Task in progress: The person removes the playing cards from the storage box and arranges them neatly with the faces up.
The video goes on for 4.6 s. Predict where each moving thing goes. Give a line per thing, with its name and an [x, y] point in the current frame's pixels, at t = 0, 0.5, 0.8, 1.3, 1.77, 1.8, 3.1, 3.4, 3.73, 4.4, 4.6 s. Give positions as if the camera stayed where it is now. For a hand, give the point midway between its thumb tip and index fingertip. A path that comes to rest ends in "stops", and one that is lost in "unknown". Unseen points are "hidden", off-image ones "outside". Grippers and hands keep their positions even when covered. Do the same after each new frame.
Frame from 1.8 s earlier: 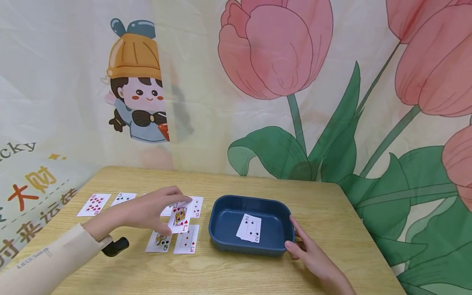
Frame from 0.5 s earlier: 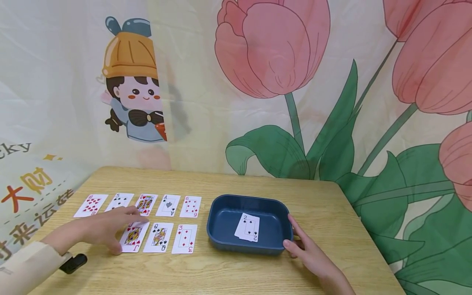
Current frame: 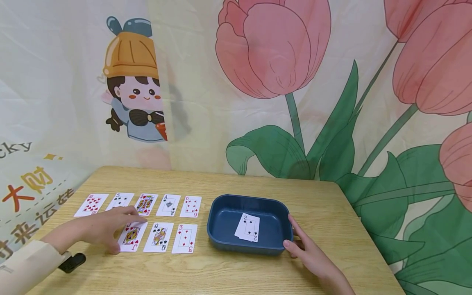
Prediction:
two of spades playing card: [249, 227] [249, 227] [249, 227] [249, 227] [249, 227] [249, 227] [252, 229] [252, 229] [253, 230] [251, 218] [247, 214]
left hand: [126, 234] [135, 227] [163, 206] [219, 199] [241, 209] [242, 210] [242, 226] [241, 227] [242, 227] [240, 216] [236, 213]

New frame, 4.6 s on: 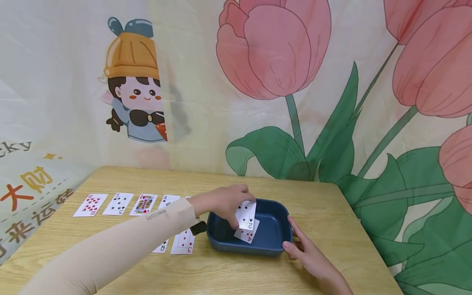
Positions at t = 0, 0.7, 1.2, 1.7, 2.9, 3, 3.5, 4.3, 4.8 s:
two of spades playing card: [246, 215] [202, 208] [155, 214] [116, 224] [99, 237] [99, 237] [110, 231] stops
left hand: [236, 214] [196, 207] [150, 213] [115, 222] [97, 234] [97, 235] [111, 222] [203, 196] [237, 206]

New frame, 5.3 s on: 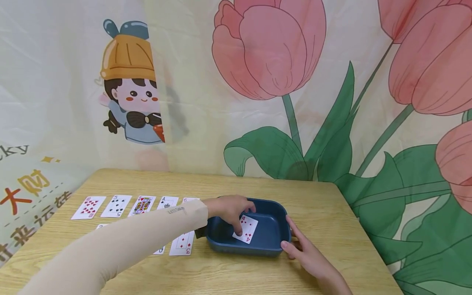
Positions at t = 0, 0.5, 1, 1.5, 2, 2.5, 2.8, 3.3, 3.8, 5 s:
four of diamonds playing card: [246, 229] [248, 229] [248, 231] [250, 230] [249, 232] [249, 221] [246, 206] [218, 188] [163, 190] [77, 234]
left hand: [238, 221] [237, 228] [235, 228] [237, 227] [238, 226] [237, 218] [235, 205] [207, 187] [153, 190] [71, 232]

